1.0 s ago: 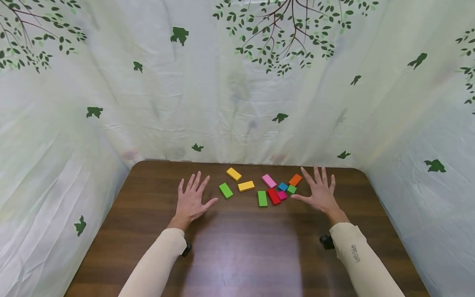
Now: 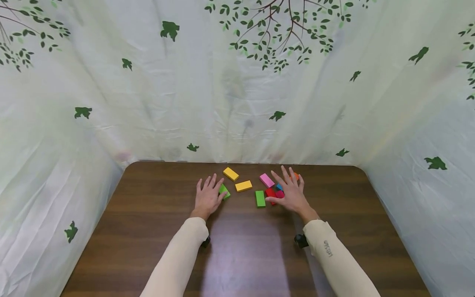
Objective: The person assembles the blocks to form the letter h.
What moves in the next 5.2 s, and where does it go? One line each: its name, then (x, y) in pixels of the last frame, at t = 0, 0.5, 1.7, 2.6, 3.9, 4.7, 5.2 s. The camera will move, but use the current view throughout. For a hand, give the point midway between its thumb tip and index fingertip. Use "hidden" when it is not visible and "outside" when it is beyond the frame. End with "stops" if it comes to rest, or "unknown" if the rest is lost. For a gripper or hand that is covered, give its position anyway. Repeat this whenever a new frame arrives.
light green rectangular block: (224, 191) (224, 190) (216, 209) (206, 230) (204, 237) stops
left hand: (218, 186) (221, 191) (212, 209) (201, 230) (200, 236) stops
right hand: (262, 185) (258, 189) (254, 194) (251, 197) (249, 201) stops

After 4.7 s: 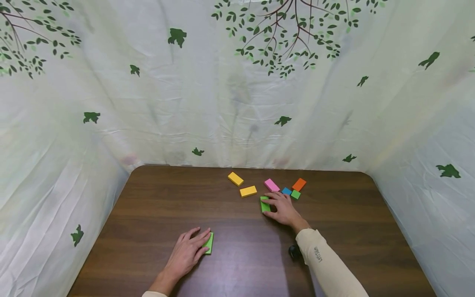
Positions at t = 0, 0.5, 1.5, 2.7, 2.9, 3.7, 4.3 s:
light green rectangular block: (265, 204) (265, 205) (263, 206) (237, 211) (231, 212) (215, 219) (209, 222)
right hand: (255, 206) (256, 207) (254, 208) (228, 215) (223, 217) (208, 221) (202, 224)

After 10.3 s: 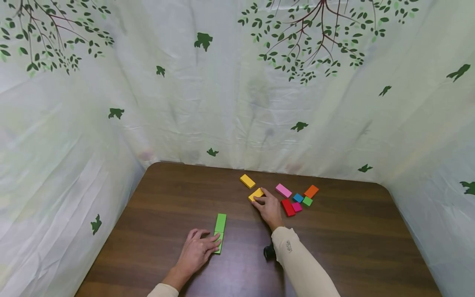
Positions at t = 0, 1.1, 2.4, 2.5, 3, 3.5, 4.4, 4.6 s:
yellow rectangular block: (256, 195) (239, 199) (223, 205) stops
right hand: (246, 199) (231, 202) (216, 207) (216, 207) (216, 208) (216, 208) (221, 205) (228, 199)

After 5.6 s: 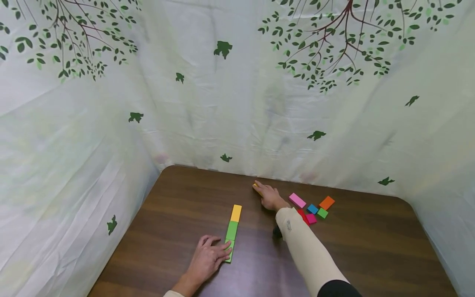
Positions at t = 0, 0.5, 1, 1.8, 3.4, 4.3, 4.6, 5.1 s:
yellow rectangular block: (258, 188) (258, 192) (256, 194) (253, 196) (240, 198) stops
right hand: (250, 192) (249, 194) (247, 195) (244, 199) (231, 202) stops

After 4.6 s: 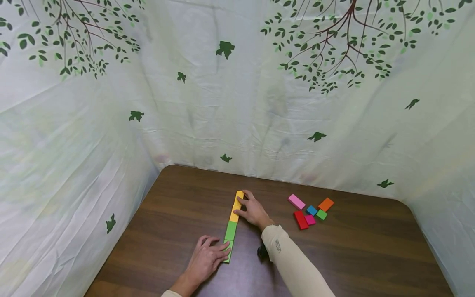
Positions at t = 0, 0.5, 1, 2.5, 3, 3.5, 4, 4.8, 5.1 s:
red rectangular block: (301, 219) (301, 219) (301, 219) (301, 219) (301, 219) (302, 219) (301, 220) (284, 232) (278, 236)
right hand: (229, 204) (229, 203) (229, 203) (271, 214) (287, 217) (291, 218) (289, 221) (274, 232) (267, 238)

